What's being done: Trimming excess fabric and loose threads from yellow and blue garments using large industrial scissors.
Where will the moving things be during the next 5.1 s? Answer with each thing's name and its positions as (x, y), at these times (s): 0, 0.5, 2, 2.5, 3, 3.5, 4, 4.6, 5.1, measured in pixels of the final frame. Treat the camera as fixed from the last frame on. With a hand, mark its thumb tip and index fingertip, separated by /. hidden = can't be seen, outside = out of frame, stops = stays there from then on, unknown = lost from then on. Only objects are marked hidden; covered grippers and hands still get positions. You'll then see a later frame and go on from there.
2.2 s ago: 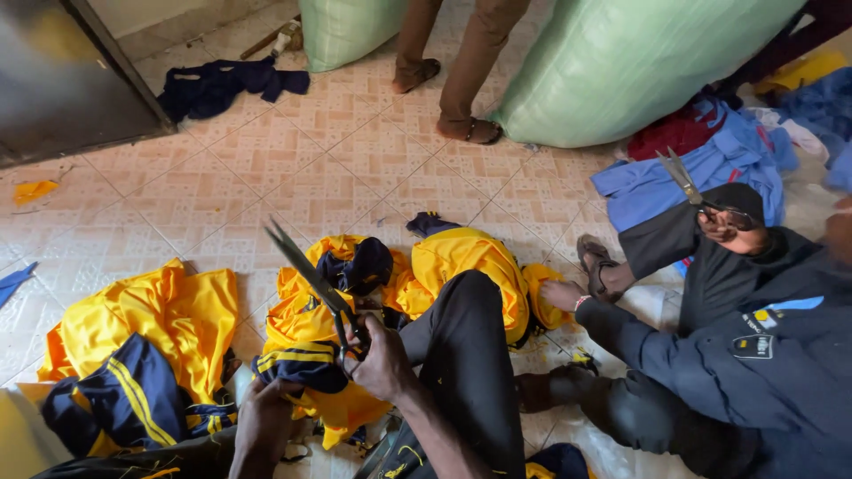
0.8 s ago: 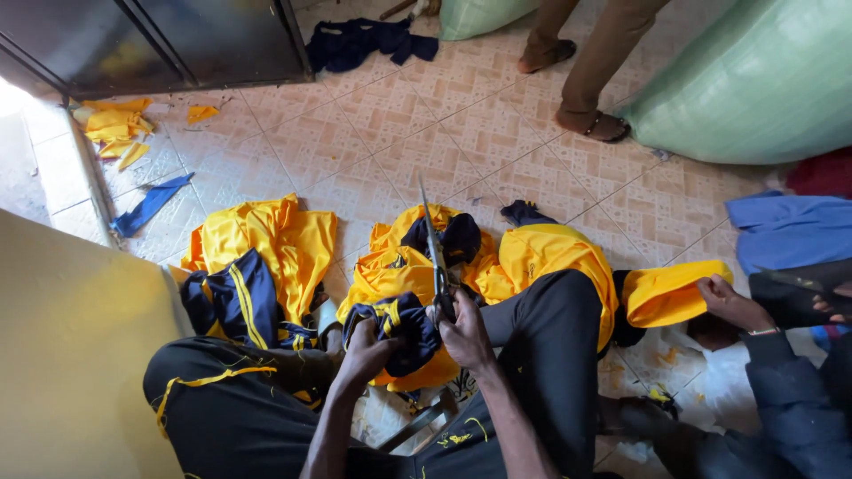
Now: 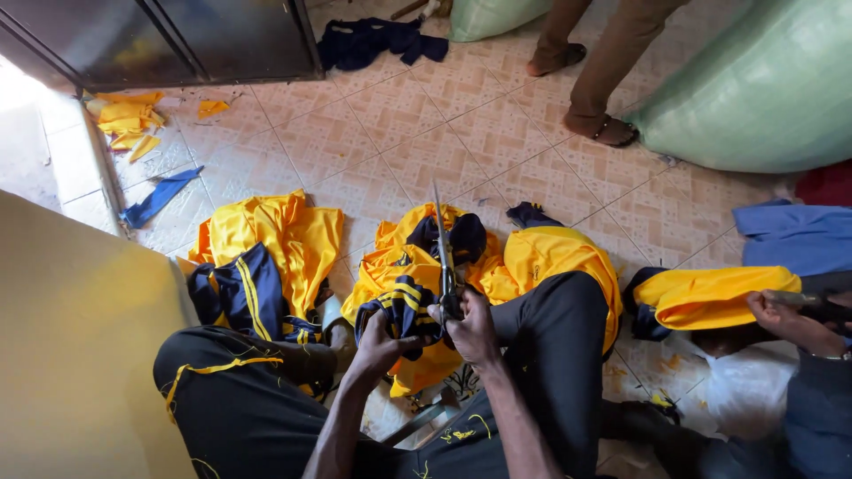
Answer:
large black-handled scissors: (446, 266) (552, 253) (485, 255) (424, 263) (424, 257) (427, 257) (435, 269) (405, 262) (400, 266)
yellow and navy garment with striped hem: (406, 323) (418, 324) (261, 265) stops
yellow garment with navy cuffs: (395, 266) (395, 266) (395, 266) (395, 266) (380, 257) (384, 250) (362, 252) (364, 335) (349, 319)
left hand: (433, 342)/(418, 324) (369, 290)/(361, 296) (348, 289)/(341, 279) (422, 277)/(407, 254) (406, 267)/(396, 285) (399, 243)/(397, 251) (382, 289)/(381, 298) (390, 301)/(397, 310) (383, 313)/(382, 319)
right hand: (430, 306)/(444, 302) (516, 275)/(522, 276) (464, 283)/(469, 291) (422, 294)/(421, 301) (420, 287)/(420, 296) (424, 284)/(423, 294) (426, 295)/(427, 304) (406, 315)/(410, 305) (394, 327)/(400, 311)

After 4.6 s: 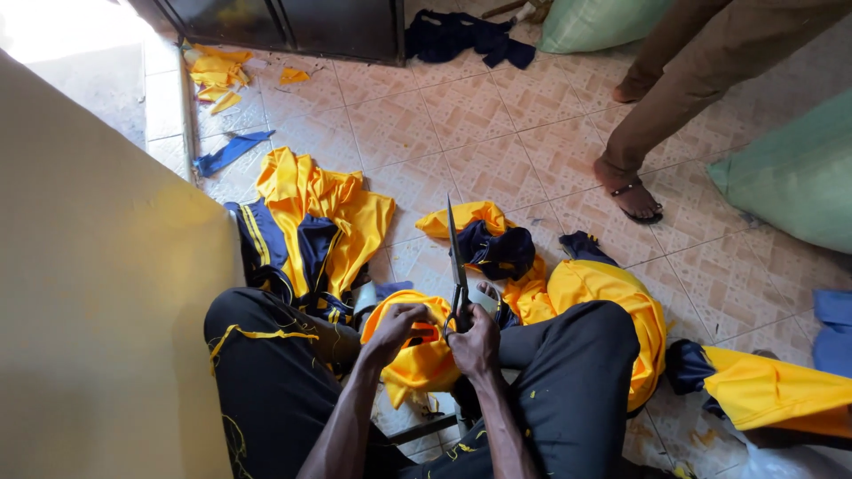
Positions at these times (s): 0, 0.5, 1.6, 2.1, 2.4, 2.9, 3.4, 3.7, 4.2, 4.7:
large black-handled scissors: (458, 273) (454, 276) (452, 300) (436, 290) (442, 293) (489, 281) (470, 277) (542, 278) (484, 275) (461, 291)
yellow garment with navy cuffs: (413, 346) (401, 324) (409, 315) (406, 306) (407, 305) (417, 309) (434, 337) (454, 317) (433, 320) (431, 305)
left hand: (434, 308)/(439, 319) (423, 317)/(419, 322) (430, 326)/(427, 316) (427, 295)/(432, 292) (439, 296)/(442, 303) (402, 270)/(402, 290) (444, 276)/(444, 282) (441, 310)/(441, 317) (449, 311)/(448, 312) (455, 347)/(453, 339)
right hand: (448, 326)/(453, 317) (434, 336)/(444, 322) (445, 350)/(448, 341) (436, 340)/(440, 333) (443, 335)/(447, 333) (468, 319)/(470, 320) (431, 327)/(453, 324) (492, 300)/(506, 310) (458, 317)/(471, 321) (465, 344)/(465, 321)

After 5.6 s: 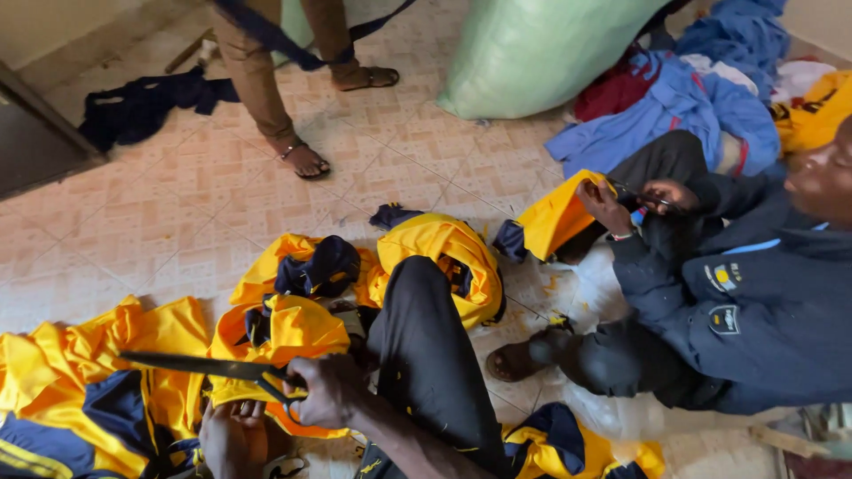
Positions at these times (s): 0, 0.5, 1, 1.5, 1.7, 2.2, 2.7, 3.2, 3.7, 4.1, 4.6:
large black-handled scissors: (237, 370) (236, 371) (296, 355) (287, 375) (285, 383) (268, 395) (277, 388) stops
yellow garment with navy cuffs: (277, 349) (280, 346) (270, 362) (251, 368) (256, 363) (246, 362) (249, 362) (239, 372) (243, 369) (238, 374) (238, 376)
left hand: (236, 405)/(223, 387) (220, 385)/(208, 370) (205, 373)/(204, 367) (211, 372)/(200, 365) (195, 374)/(198, 371) (161, 381)/(178, 384) (179, 374)/(195, 378) (176, 372)/(189, 380) (186, 370)/(197, 383) (175, 375)/(187, 391) (198, 386)/(183, 366)
right hand: (291, 399)/(293, 388) (256, 422)/(291, 399) (294, 407)/(335, 399) (296, 427)/(337, 406) (300, 428)/(334, 399) (326, 423)/(328, 409) (321, 413)/(330, 405) (326, 411)/(331, 405) (324, 410)/(334, 406) (333, 415)/(336, 404) (338, 419)/(337, 401)

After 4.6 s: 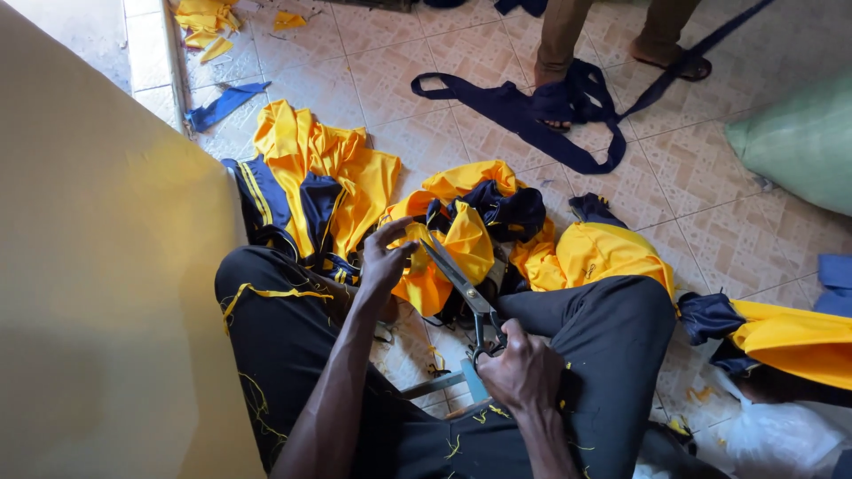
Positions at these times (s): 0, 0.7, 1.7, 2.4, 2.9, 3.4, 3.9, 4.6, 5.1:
left hand: (416, 242)/(413, 218) (412, 230)/(416, 236) (401, 237)/(403, 213) (412, 248)/(402, 201) (422, 249)/(407, 202) (422, 248)/(406, 200) (423, 251)/(406, 200) (433, 260)/(421, 202) (442, 266)/(425, 205)
right hand: (497, 354)/(505, 340) (477, 331)/(498, 347) (451, 337)/(491, 344) (450, 341)/(487, 339) (449, 339)/(489, 345) (450, 341)/(490, 344) (449, 341)/(489, 345) (449, 336)/(490, 345) (452, 333)/(494, 349)

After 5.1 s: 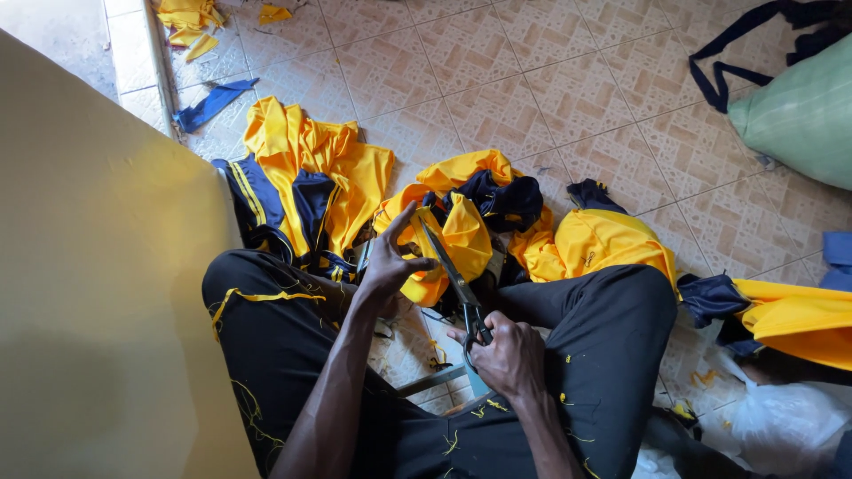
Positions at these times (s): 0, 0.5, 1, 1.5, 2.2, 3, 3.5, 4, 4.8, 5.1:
large black-handled scissors: (461, 285) (456, 285) (479, 268) (491, 262) (497, 247) (469, 259) (452, 276) (451, 276) (516, 245) (535, 257)
left hand: (436, 263)/(416, 202) (425, 245)/(405, 201) (452, 282)/(440, 216) (456, 293)/(468, 232) (468, 284)/(450, 203) (423, 233)/(403, 197) (399, 226)/(378, 187) (405, 224)/(386, 196) (479, 314)/(506, 265) (419, 270)/(408, 226)
right hand: (449, 332)/(492, 346) (442, 335)/(487, 343) (467, 314)/(487, 319) (481, 318)/(488, 315) (474, 294)/(496, 301) (470, 310)/(479, 312) (445, 327)/(482, 330) (444, 328)/(484, 325) (506, 298)/(512, 301) (514, 310)/(522, 300)

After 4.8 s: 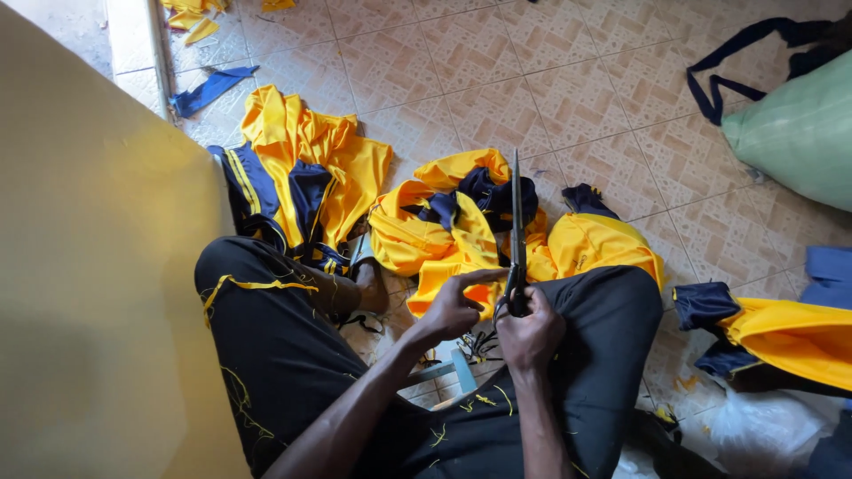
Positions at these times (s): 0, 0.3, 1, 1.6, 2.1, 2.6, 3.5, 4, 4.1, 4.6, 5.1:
large black-handled scissors: (516, 246) (535, 259) (557, 257) (506, 254) (483, 269) (464, 281) (467, 280) (466, 281) (467, 283) (484, 267) (466, 286)
yellow garment with navy cuffs: (442, 250) (443, 260) (448, 269) (447, 262) stops
left hand: (476, 313)/(505, 266) (417, 267)/(408, 223) (397, 237)/(399, 249) (418, 228)/(413, 226) (413, 223)/(412, 230) (416, 224)/(420, 235) (415, 234)/(403, 211) (418, 240)/(402, 208) (420, 240)/(404, 208) (424, 243)/(414, 211) (410, 232)/(397, 212)
right hand: (504, 299)/(510, 302) (511, 311)/(519, 301) (525, 313)/(536, 304) (506, 307)/(511, 303) (497, 326)/(505, 310) (491, 335)/(496, 324) (493, 328)/(496, 321) (488, 328)/(496, 317) (488, 326)/(496, 318) (498, 320)/(503, 314) (489, 343)/(493, 319)

